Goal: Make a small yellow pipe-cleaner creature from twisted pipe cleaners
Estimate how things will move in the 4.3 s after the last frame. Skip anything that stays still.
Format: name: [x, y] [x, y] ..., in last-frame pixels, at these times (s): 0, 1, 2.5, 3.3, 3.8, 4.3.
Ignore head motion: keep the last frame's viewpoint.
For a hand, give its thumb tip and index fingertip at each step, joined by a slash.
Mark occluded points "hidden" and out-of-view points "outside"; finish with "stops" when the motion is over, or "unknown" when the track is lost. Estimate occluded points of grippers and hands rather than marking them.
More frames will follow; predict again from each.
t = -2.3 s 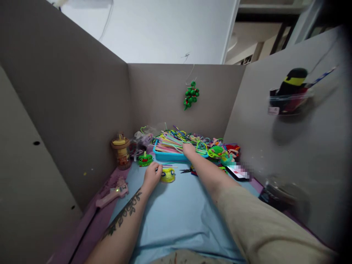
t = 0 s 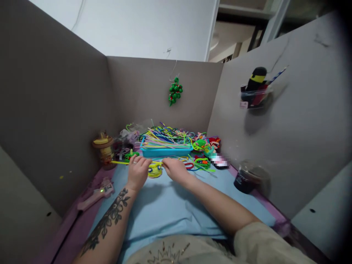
yellow pipe cleaner: [137, 163] [155, 186] [141, 184] [141, 187] [139, 189] [138, 191]
thin pale stick: [208, 172] [183, 155] [166, 164] [163, 167] hidden hidden
left hand: [149, 164]/[152, 162] [175, 183]/[177, 185] [165, 172]/[167, 172] [168, 172]/[169, 170] [163, 165]/[166, 174] [165, 168]/[165, 177]
right hand: [163, 165]/[163, 166] [187, 157]/[185, 157] [170, 168]/[167, 165] [171, 171]/[163, 169] [172, 172]/[163, 169] [166, 171]/[166, 171]

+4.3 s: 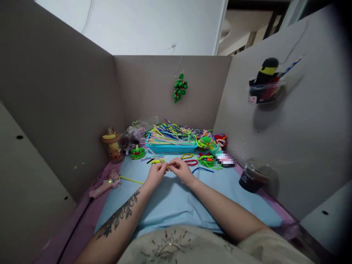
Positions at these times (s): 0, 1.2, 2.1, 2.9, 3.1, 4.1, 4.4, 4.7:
yellow pipe cleaner: [142, 183] [144, 183] [143, 183] [144, 182] [144, 183] [158, 180] [166, 166] [166, 167]

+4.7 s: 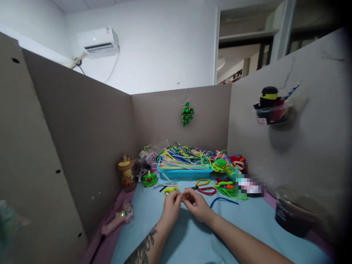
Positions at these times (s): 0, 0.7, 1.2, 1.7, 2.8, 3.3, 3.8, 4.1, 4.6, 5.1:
yellow pipe cleaner: [182, 197] [143, 243] [144, 238] [186, 194] [183, 195] [182, 196] [185, 193] stops
thin pale stick: [171, 183] [172, 183] [177, 188] [179, 189] hidden hidden hidden hidden hidden hidden
right hand: [184, 200]/[183, 199] [184, 200]/[184, 196] [185, 196]/[185, 195] [188, 192]/[188, 195] [186, 196]/[185, 193] [184, 198]/[183, 200] [187, 194]/[188, 197] [188, 196]/[189, 199] [189, 200]/[185, 196] [187, 195]/[185, 198]

